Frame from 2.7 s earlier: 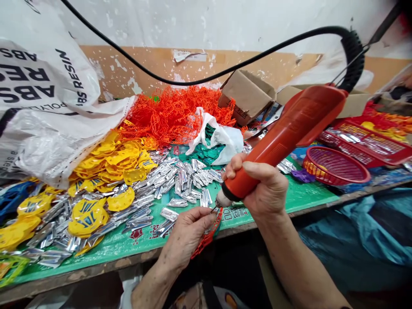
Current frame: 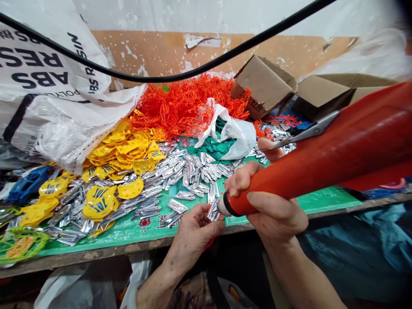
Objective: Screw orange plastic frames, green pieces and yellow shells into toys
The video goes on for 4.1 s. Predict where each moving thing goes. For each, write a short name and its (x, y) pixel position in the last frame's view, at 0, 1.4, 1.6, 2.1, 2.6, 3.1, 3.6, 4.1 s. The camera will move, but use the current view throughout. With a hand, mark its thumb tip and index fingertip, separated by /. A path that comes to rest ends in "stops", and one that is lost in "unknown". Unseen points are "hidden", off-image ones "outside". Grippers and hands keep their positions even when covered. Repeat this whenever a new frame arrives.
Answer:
red electric screwdriver: (328, 154) (335, 160) stops
orange toy frame with green piece: (213, 225) (220, 220) (221, 221) (221, 225) (220, 226) (219, 225) (219, 225) (220, 221)
left hand: (227, 222)/(221, 211) (232, 227)/(228, 216) (232, 228)/(229, 215) (223, 224)/(227, 218) (222, 225)/(224, 218) (218, 226)/(222, 218) (220, 224)/(223, 218) (228, 230)/(229, 221)
right hand: (248, 192)/(262, 147) (256, 204)/(263, 156) (254, 204)/(263, 157) (256, 206)/(267, 158) (254, 204)/(268, 157) (251, 204)/(262, 156) (254, 205)/(263, 155) (252, 203)/(259, 162)

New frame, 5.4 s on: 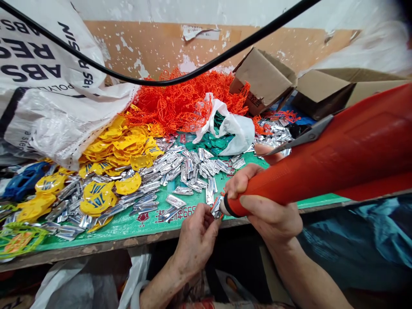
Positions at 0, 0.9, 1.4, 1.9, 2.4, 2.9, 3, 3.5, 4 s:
red electric screwdriver: (328, 157) (334, 134) (313, 118) (330, 88) (309, 78) stops
orange toy frame with green piece: (216, 211) (213, 214) (231, 239) (214, 215) (193, 209) (172, 213) (169, 215) (178, 226) (197, 236)
silver plastic trim piece: hidden hidden hidden hidden hidden hidden (283, 163) (214, 222) (199, 238)
left hand: (219, 218)/(217, 221) (217, 217)/(216, 219) (206, 222)/(214, 225) (198, 210)/(203, 206) (186, 208)/(191, 200) (167, 207)/(172, 208) (166, 207)/(171, 208) (179, 214)/(183, 218) (203, 231)/(204, 231)
right hand: (238, 194)/(250, 160) (243, 188)/(249, 178) (270, 144)/(285, 132) (309, 126)/(292, 118) (269, 150)/(264, 151) unknown

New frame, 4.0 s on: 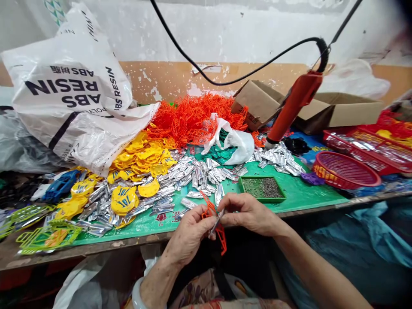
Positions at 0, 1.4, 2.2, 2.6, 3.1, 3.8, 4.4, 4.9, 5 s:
orange toy frame with green piece: (215, 221) (207, 204) (212, 203) (219, 202) (229, 206) (231, 210) (233, 214) stops
silver plastic trim piece: (217, 221) (220, 204) (217, 206) (225, 214) (229, 222) (234, 228) (236, 232) hidden hidden
left hand: (220, 217)/(219, 218) (200, 197)/(208, 199) (220, 211)/(223, 210) (222, 218)/(228, 213) (220, 224)/(235, 219) (229, 231)/(243, 222) (233, 235)/(241, 233) (231, 239)/(237, 235) (229, 239)/(237, 235)
right hand: (219, 221)/(218, 217) (226, 207)/(228, 211) (225, 214)/(215, 199) (227, 215)/(229, 217) (236, 224)/(234, 221) (238, 228)/(238, 221) (241, 233)/(237, 231) (240, 234)/(238, 238) (240, 235)/(238, 237)

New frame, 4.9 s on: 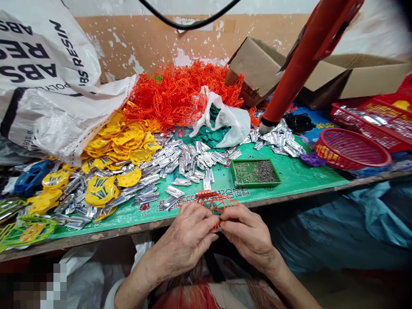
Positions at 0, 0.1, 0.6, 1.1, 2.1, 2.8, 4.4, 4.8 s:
red electric screwdriver: (306, 56) (306, 56) (306, 56) (306, 56) (306, 56) (306, 56) (302, 58) (273, 65)
orange toy frame with green piece: (216, 206) (216, 206) (214, 208) (216, 207) (219, 208) (216, 211) (205, 224) (203, 224)
silver plastic trim piece: hidden hidden hidden (216, 228) (221, 230) (217, 231) (204, 218) (201, 217)
left hand: (213, 233)/(221, 228) (212, 233)/(221, 227) (210, 232)/(221, 230) (204, 226)/(211, 224) (205, 226)/(215, 228) (204, 227)/(214, 233) (209, 216)/(209, 225) (205, 215)/(203, 225)
right hand: (224, 227)/(220, 233) (223, 228)/(220, 232) (223, 229)/(220, 231) (228, 230)/(220, 227) (233, 231)/(230, 228) (228, 230)/(223, 228) (291, 77)/(323, 45) (259, 78)/(269, 62)

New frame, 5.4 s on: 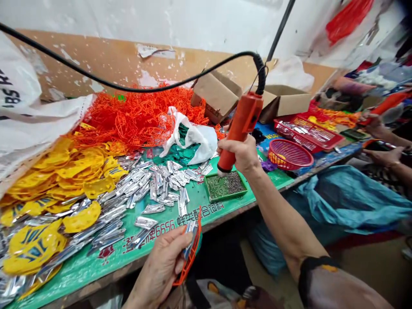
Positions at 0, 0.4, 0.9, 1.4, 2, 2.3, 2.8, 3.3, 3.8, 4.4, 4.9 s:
red electric screwdriver: (239, 130) (243, 139) (242, 139) (242, 140) hidden hidden (221, 164) (226, 168) (239, 177) (248, 139) (244, 140)
orange toy frame with green piece: (191, 249) (201, 244) (200, 242) (194, 240) (193, 240) (193, 240) (194, 239) (196, 241) (194, 243) (196, 233) (197, 230)
silver plastic trim piece: (189, 239) (200, 238) (200, 237) (195, 232) (196, 227) (196, 228) (197, 227) (198, 228) (194, 231) (192, 228) (193, 224)
left hand: (196, 231)/(197, 243) (205, 230)/(203, 245) (208, 233)/(207, 247) (203, 229)/(205, 235) (203, 227)/(204, 233) (202, 229)/(204, 234) (204, 230)/(206, 233) (204, 231)/(212, 225) (203, 228)/(209, 226) (199, 220)/(199, 224) (199, 216)/(197, 222)
right hand: (219, 142)/(223, 127) (223, 148)/(227, 133) (222, 151)/(225, 136) (223, 150)/(228, 146) (235, 179)/(243, 174) (225, 183)/(235, 185) (219, 185)/(227, 176) (216, 192)/(223, 161) (216, 196)/(225, 162) (230, 148)/(233, 149) (225, 149)/(228, 151)

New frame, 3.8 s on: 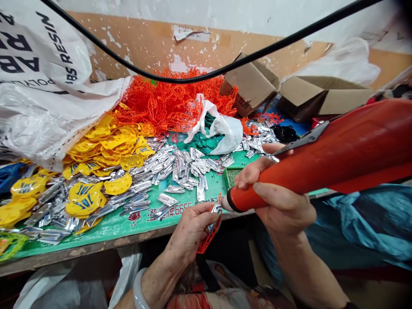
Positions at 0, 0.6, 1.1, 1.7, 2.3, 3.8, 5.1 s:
red electric screwdriver: (325, 158) (288, 133) (282, 134) (280, 132) (316, 140) (306, 141) (315, 131)
orange toy frame with green piece: (212, 226) (216, 218) (217, 215) stops
silver plastic trim piece: (214, 215) (213, 212) (213, 209) (212, 208) (213, 207) stops
left hand: (224, 214)/(228, 214) (220, 206)/(218, 210) (221, 203)/(217, 208) (220, 203)/(214, 207) (221, 200)/(217, 206) (227, 204)/(221, 207) (227, 199)/(220, 205)
right hand: (256, 184)/(269, 149) (262, 141)/(265, 142) (255, 141)/(259, 143) (258, 138)/(266, 136) (259, 176)/(264, 154) (253, 174)/(258, 154) (252, 168)/(261, 158)

